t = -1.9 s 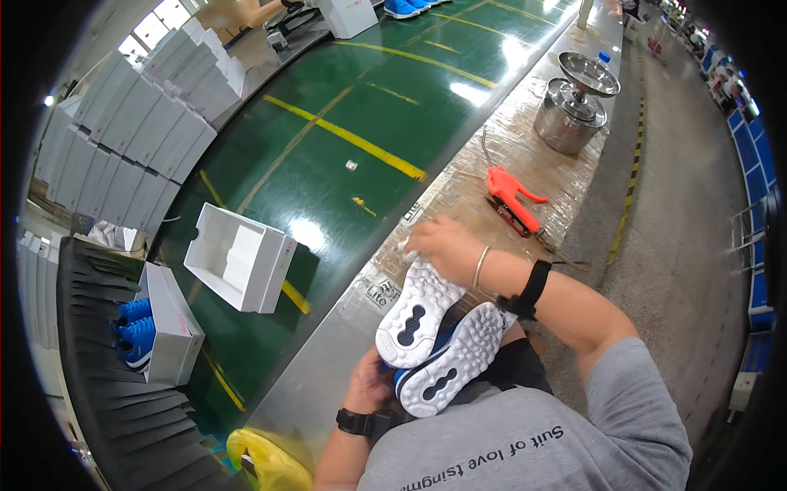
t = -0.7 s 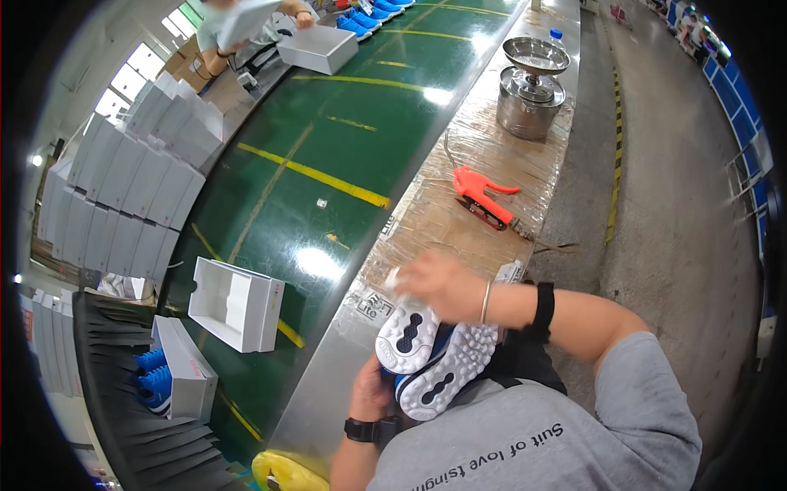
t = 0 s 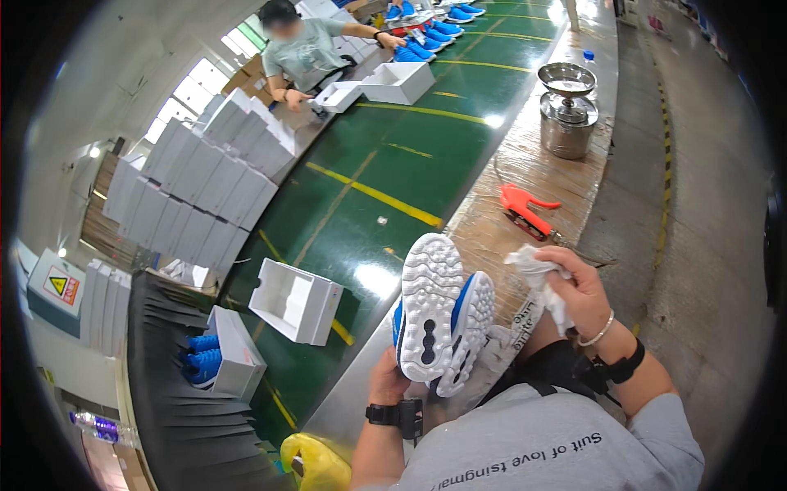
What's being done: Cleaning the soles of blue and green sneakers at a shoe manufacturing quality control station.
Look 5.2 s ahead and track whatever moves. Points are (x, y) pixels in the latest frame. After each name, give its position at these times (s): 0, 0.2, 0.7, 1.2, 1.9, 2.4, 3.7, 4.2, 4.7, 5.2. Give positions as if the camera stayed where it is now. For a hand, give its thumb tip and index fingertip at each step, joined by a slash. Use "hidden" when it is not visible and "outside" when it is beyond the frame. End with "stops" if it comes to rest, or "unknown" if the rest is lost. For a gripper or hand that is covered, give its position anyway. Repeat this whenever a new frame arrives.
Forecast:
white cleaning cloth: (539, 276) (544, 283) (528, 291) (500, 303) (493, 289) (496, 249) (486, 249) (490, 248) stops
pair of blue sneakers: (443, 317) (430, 320) (257, 322) (252, 318) (221, 349) stops
left hand: (393, 348)/(412, 336) (371, 355)/(395, 337) (265, 348)/(266, 346) (282, 327)/(262, 308) (285, 347)/(286, 326) (397, 329)/(377, 310) (434, 303)/(394, 292) stops
right hand: (548, 281)/(535, 260) (555, 287)/(544, 268) (539, 295)/(527, 279) (516, 308)/(504, 295) (508, 293)/(495, 281) (505, 277)/(494, 257) (493, 281)/(481, 256) (498, 283)/(488, 259) stops

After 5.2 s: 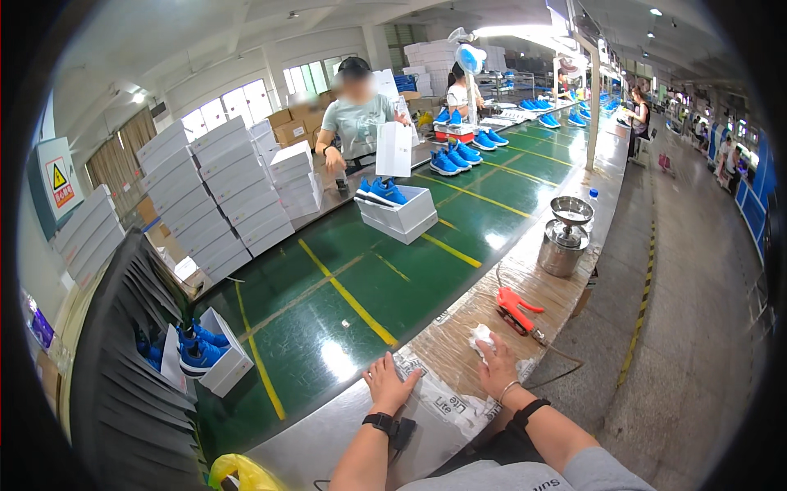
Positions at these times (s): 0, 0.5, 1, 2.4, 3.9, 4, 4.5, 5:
right hand: (482, 366)/(478, 344) (483, 367)/(479, 345) (482, 367)/(478, 345) (475, 369)/(472, 345) (488, 361)/(489, 336) (492, 354)/(489, 328) (487, 348)/(500, 317) (486, 349)/(495, 321)

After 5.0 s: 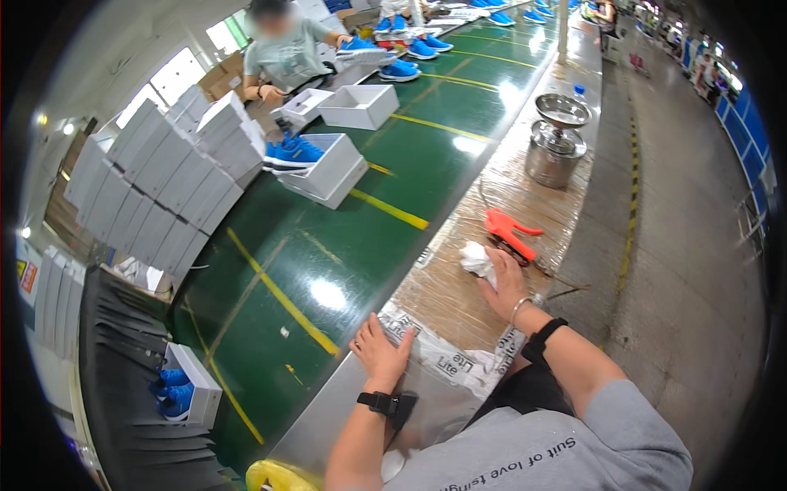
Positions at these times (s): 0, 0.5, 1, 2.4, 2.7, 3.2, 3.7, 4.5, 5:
white cleaning cloth: (476, 260) (479, 265) (482, 267) (474, 265) (474, 265) (555, 139) (547, 119) (555, 227) (464, 277)
pair of blue sneakers: (293, 153) (293, 153) (292, 150) (251, 234) (241, 203) (470, 302) (449, 274) (509, 290) (467, 304)
white open shoebox: (322, 172) (322, 172) (316, 164) (307, 281) stops
left hand: (411, 332)/(370, 316) (328, 234)/(308, 214) (311, 203)/(300, 195) (258, 284)/(244, 262) (268, 274)/(238, 252) (415, 370)/(398, 354) (406, 377)/(400, 358) (374, 325)/(399, 316) (377, 350)/(401, 342)
right hand: (482, 284)/(487, 251) (491, 288)/(493, 255) (493, 291)/(493, 258) (483, 287)/(487, 257) (481, 282)/(484, 256) (563, 158)/(561, 134) (559, 124)/(549, 115) (561, 216)/(550, 206) (474, 291)/(458, 281)

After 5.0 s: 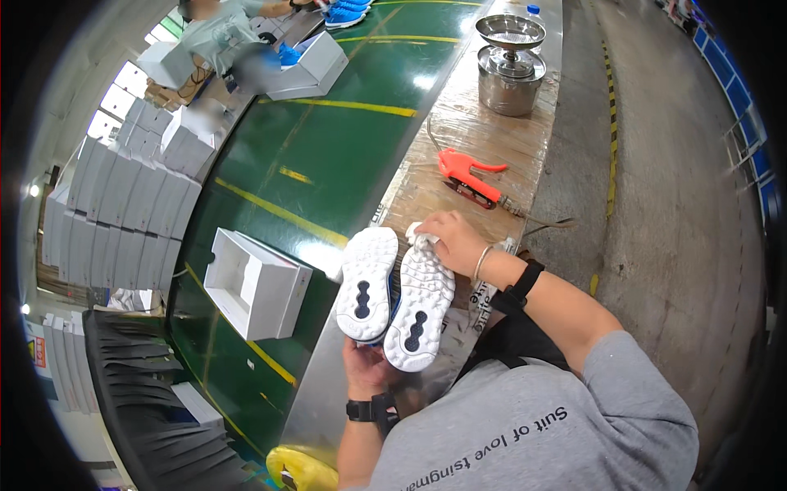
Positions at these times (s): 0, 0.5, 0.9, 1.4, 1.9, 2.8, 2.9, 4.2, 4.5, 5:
white cleaning cloth: (421, 236) (438, 264) (436, 261) (391, 363) (434, 260) (355, 247) (362, 237) (423, 282) (418, 291) (372, 310)
pair of blue sneakers: (395, 295) (388, 301) (385, 298) (396, 285) (400, 285) (419, 304) (416, 301) (295, 326) (265, 348) (395, 345)
left hand: (348, 323)/(373, 310) (348, 326)/(370, 309) (348, 325)/(367, 309) (360, 311)/(379, 309) (362, 305)/(382, 296) (375, 320)/(392, 308) (376, 317)/(394, 305) (267, 374)/(268, 352) (246, 400)/(247, 377) (346, 351)/(366, 339)
right hand: (434, 249)/(414, 241) (452, 286)/(430, 273) (453, 288)/(432, 275) (433, 369)/(407, 376) (454, 279)/(421, 276) (383, 268)/(359, 271) (382, 240)/(361, 241) (442, 294)/(422, 280) (443, 302)/(423, 290) (405, 312)/(373, 311)

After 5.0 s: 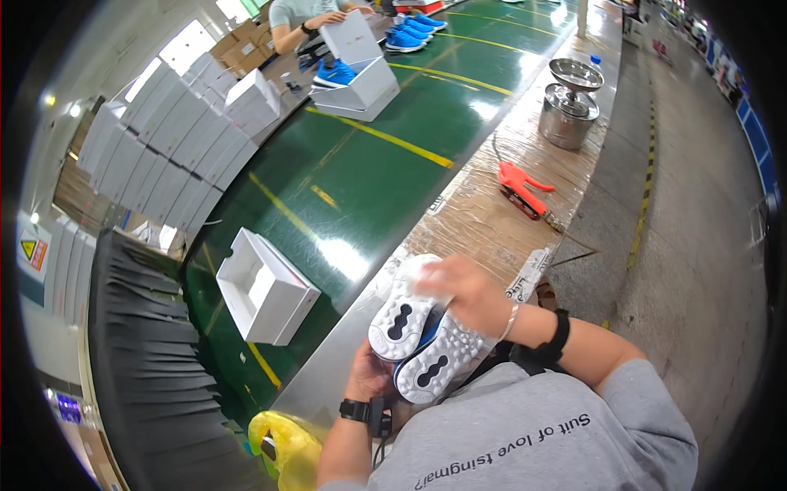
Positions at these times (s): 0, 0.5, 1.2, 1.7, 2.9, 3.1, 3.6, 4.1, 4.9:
white cleaning cloth: (424, 282) (436, 277) (449, 270) (463, 282) (468, 292) (463, 297) (481, 247) (485, 230) (485, 231)
pair of blue sneakers: (425, 335) (439, 327) (447, 312) (443, 314) (172, 327) (165, 332) stops
left hand: (374, 331)/(396, 325) (374, 341)/(394, 335) (374, 334)/(395, 327) (369, 326)/(391, 316) (269, 344)/(250, 310) (269, 341)/(270, 309) (308, 307)/(286, 280) (404, 289)/(372, 281) (400, 287)/(370, 280)
right hand: (454, 293)/(426, 282) (419, 300)/(395, 295) (464, 282)/(445, 275) (482, 296)/(468, 279) (478, 304)/(464, 291) (475, 301)/(459, 288) (489, 261)/(479, 243) (496, 250)/(486, 230) (497, 248)/(485, 230)

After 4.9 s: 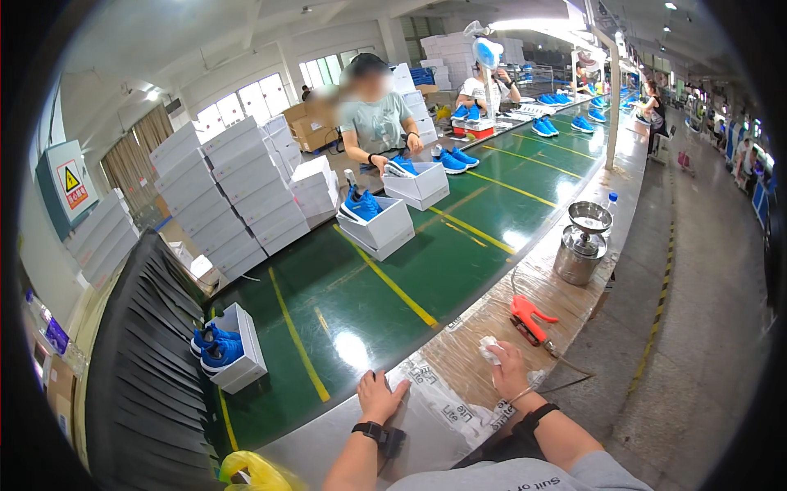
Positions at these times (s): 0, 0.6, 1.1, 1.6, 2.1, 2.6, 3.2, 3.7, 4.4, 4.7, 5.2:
white cleaning cloth: (489, 350) (491, 350) (490, 350) (490, 350) (490, 350) (489, 349) (491, 349) (491, 350) (510, 353) (515, 356) (510, 352)
pair of blue sneakers: (362, 206) (362, 206) (362, 206) (362, 206) (362, 206) (362, 206) (362, 206) (362, 206) (362, 206) (339, 229) (348, 260)
white open shoebox: (378, 228) (378, 228) (378, 228) (378, 228) (378, 228) (378, 228) (378, 228) (378, 228) (378, 228) (354, 248) (365, 278)
right hand: (497, 365)/(490, 348) (496, 366)/(490, 349) (496, 366)/(491, 349) (497, 367)/(490, 349) (497, 367)/(490, 349) (497, 367)/(490, 349) (496, 366)/(491, 349) (498, 365)/(493, 348) (514, 369)/(511, 350) (519, 374)/(516, 354) (515, 368)/(512, 349)

